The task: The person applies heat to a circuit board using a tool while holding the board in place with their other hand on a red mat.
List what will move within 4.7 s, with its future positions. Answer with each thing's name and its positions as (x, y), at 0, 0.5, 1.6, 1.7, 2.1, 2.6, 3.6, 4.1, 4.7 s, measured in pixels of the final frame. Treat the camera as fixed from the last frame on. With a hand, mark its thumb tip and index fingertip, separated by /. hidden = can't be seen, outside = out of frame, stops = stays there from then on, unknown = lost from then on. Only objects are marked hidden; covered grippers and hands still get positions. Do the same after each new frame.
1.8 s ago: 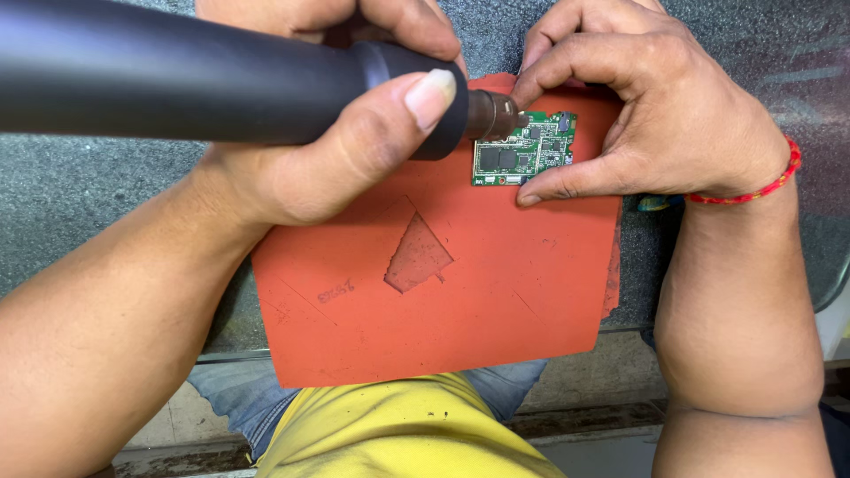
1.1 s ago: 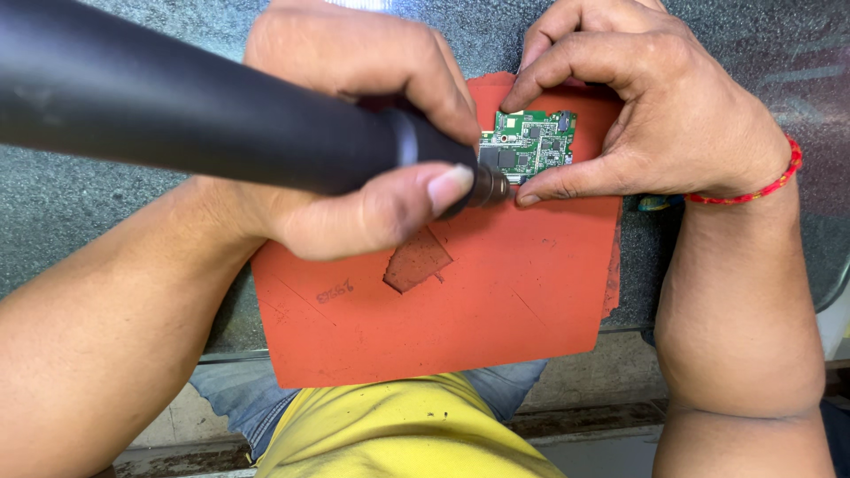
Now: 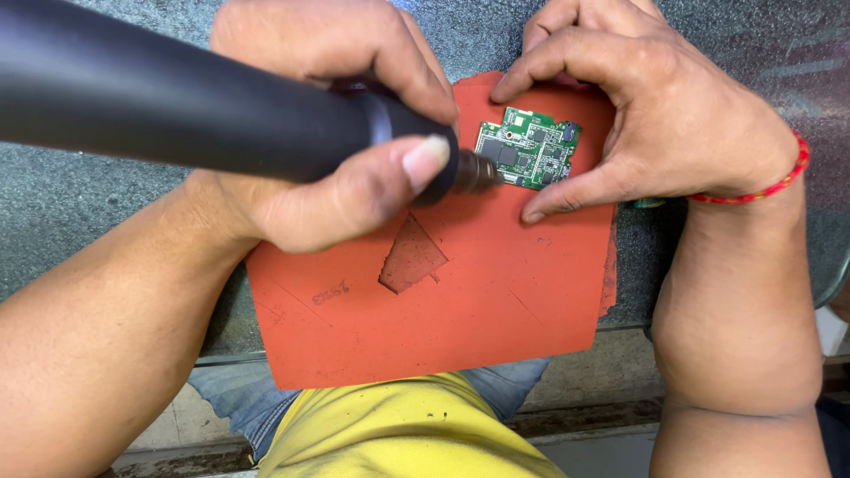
black hot air gun: (206, 109) (230, 91) (220, 99) (225, 105) (225, 132) (241, 67) (264, 118) (268, 90) (266, 91)
small green circuit board: (527, 149) (552, 149) (533, 133) (536, 140) stops
left hand: (408, 150)/(413, 118) (433, 134)/(421, 101) (426, 98)/(405, 62) (435, 107)/(415, 70) (438, 131)/(429, 81) (458, 80)/(439, 46) (468, 120)/(445, 86) (460, 96)/(448, 48) (465, 116)/(452, 70)
right hand: (536, 213)/(522, 103) (533, 191)/(560, 105) (579, 186)/(569, 97) (574, 188)/(560, 81) (568, 210)/(590, 96) (558, 207)/(567, 74) (561, 216)/(561, 80) stops

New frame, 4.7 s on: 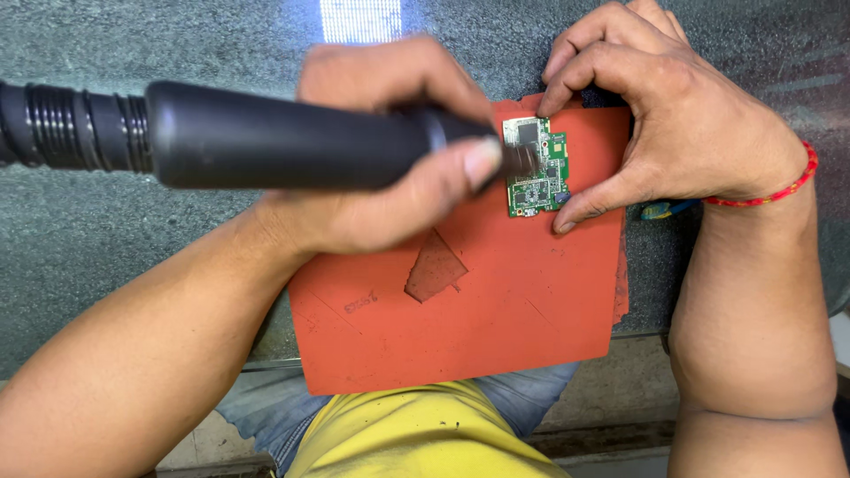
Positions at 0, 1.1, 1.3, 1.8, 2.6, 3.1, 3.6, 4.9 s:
black hot air gun: (316, 145) (268, 132) (295, 138) (298, 144) (275, 118) (297, 129) (306, 152) (284, 120)
small green circuit board: (537, 167) (527, 171) (529, 168) (528, 164) (528, 159) stops
left hand: (477, 157)/(462, 120) (451, 136)/(439, 104) (453, 149)/(445, 109) (447, 173)/(446, 137) (453, 156)/(440, 120) (448, 142)/(438, 110) (451, 172)/(437, 140) (448, 146)/(437, 112)
right hand: (563, 229)/(555, 120) (558, 221)/(536, 117) (558, 218)/(534, 115) (562, 213)/(529, 127) (551, 216)/(524, 117) (560, 200)/(520, 120) (550, 198)/(535, 120) (554, 198)/(539, 120)

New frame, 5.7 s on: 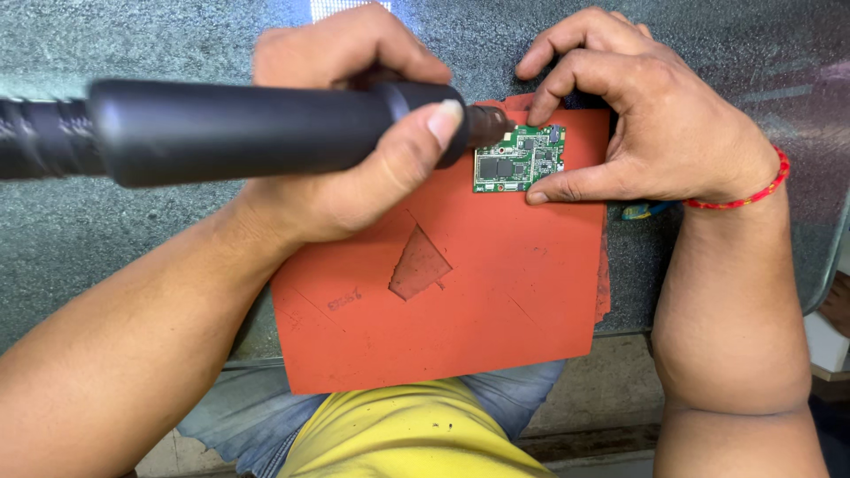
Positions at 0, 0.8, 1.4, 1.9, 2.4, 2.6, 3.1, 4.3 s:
black hot air gun: (276, 130) (290, 167) (289, 155) (302, 170) (278, 130) (285, 124) (281, 110) (263, 105)
left hand: (451, 137)/(433, 112) (460, 180)/(437, 144) (449, 176)/(440, 140) (461, 184)/(443, 155) (450, 159)/(436, 122) (451, 146)/(435, 114) (437, 137)/(433, 108) (444, 123)/(431, 98)

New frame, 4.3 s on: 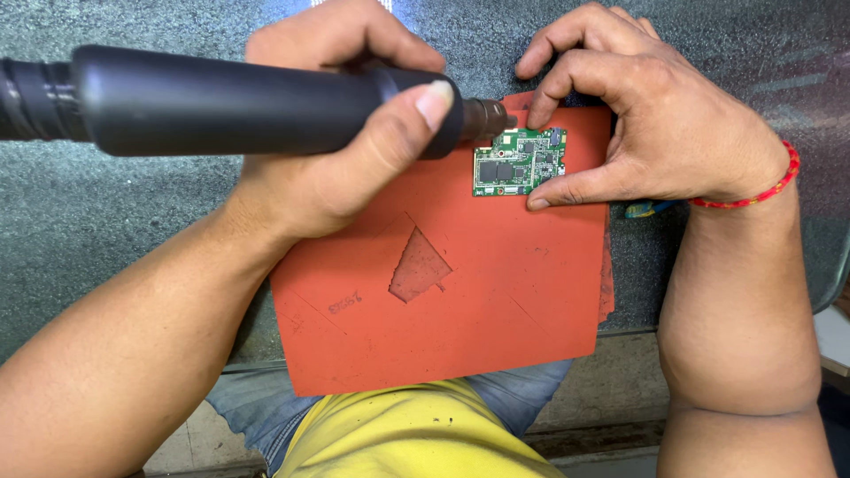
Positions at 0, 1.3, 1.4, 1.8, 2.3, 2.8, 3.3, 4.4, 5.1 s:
black hot air gun: (263, 109) (257, 128) (282, 144) (297, 153) (308, 151) (299, 129) (320, 164) (312, 167) (298, 131)
small green circuit board: (519, 163) (521, 155) (527, 153) (543, 164) (545, 163) (556, 162) (549, 145) (546, 156) (544, 156)
left hand: (439, 122)/(427, 98) (437, 146)/(430, 109) (437, 169)/(435, 128) (436, 175)/(438, 132) (448, 179)/(449, 131) (450, 157)/(443, 120) (460, 194)/(456, 140) (454, 188)/(447, 144) (454, 146)/(443, 99)
right hand: (542, 209)/(541, 130) (548, 196)/(551, 120) (552, 193)/(557, 117) (569, 214)/(588, 134) (576, 221)/(535, 120) (593, 206)/(539, 115) (576, 194)/(559, 113) (573, 202)/(570, 130) (575, 200)/(571, 128)

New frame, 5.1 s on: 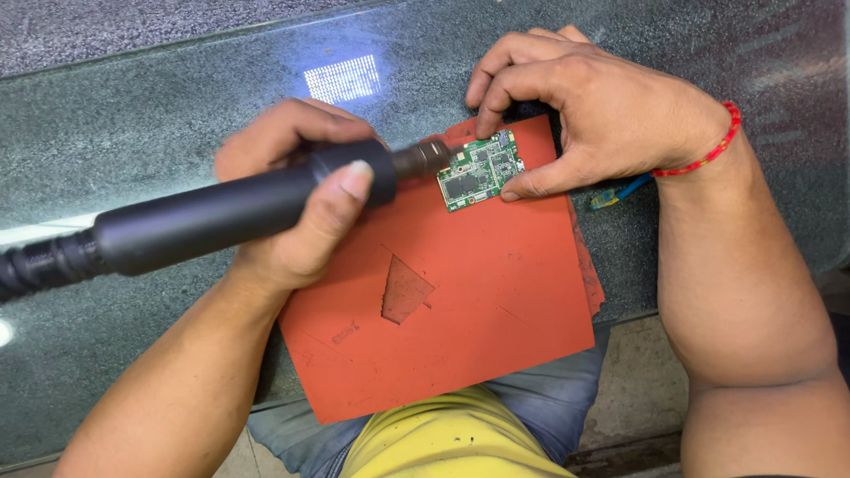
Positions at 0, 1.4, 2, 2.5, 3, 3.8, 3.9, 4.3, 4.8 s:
black hot air gun: (248, 208) (240, 207) (235, 200) (249, 206) (280, 223) (235, 201) (247, 203) (223, 196) (239, 215)
left hand: (372, 188)/(364, 152) (372, 192)/(364, 161) (371, 192)/(365, 161) (371, 182)/(358, 153) (388, 216)/(378, 188) (357, 182)/(352, 152) (365, 174)/(354, 147) (355, 172)/(347, 144) (357, 194)/(346, 158)
right hand: (519, 201)/(494, 142) (507, 196)/(480, 141) (508, 196)/(484, 140) (508, 194)/(483, 138) (510, 189)/(482, 131) stops

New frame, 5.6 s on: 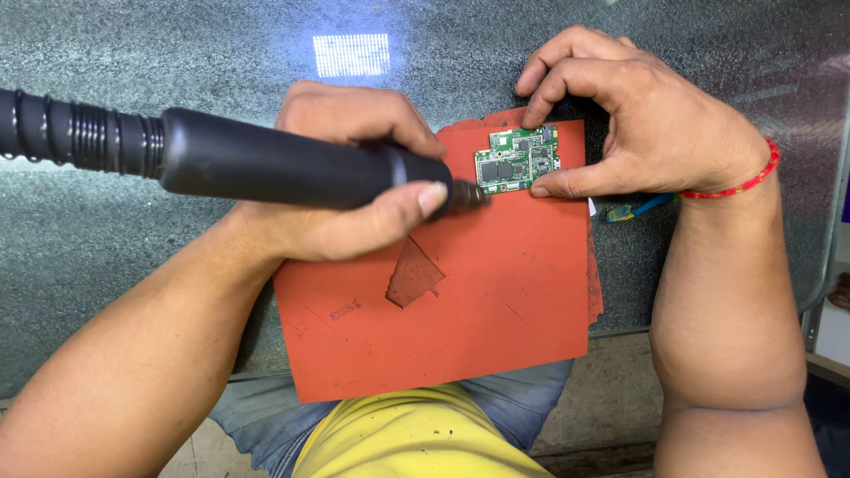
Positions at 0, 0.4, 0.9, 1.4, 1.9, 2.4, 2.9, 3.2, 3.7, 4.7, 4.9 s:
black hot air gun: (305, 170) (282, 161) (308, 167) (315, 148) (336, 179) (325, 157) (317, 153) (316, 152) (325, 161) (336, 192) (328, 174)
small green circuit board: (518, 161) (514, 166) (517, 169) (512, 173) (514, 173) (505, 180) (503, 178) (503, 177) stops
left hand: (425, 192)/(417, 156) (424, 172)/(412, 138) (436, 187)/(434, 140) (435, 182)/(443, 152) (460, 206)/(464, 160) (455, 176)/(452, 130) (446, 165)/(437, 126) (451, 165)/(437, 130) (448, 180)/(441, 133) (458, 211)/(457, 160) (457, 194)/(454, 138)
right hand: (546, 192)/(533, 130) (541, 196)/(530, 138) (540, 199)/(530, 143) (542, 204)/(520, 145) (540, 207)/(515, 149) (531, 211)/(525, 140) (544, 208)/(522, 138) (544, 212)/(531, 142) (544, 210)/(533, 142) (534, 218)/(527, 149) (532, 217)/(524, 148)

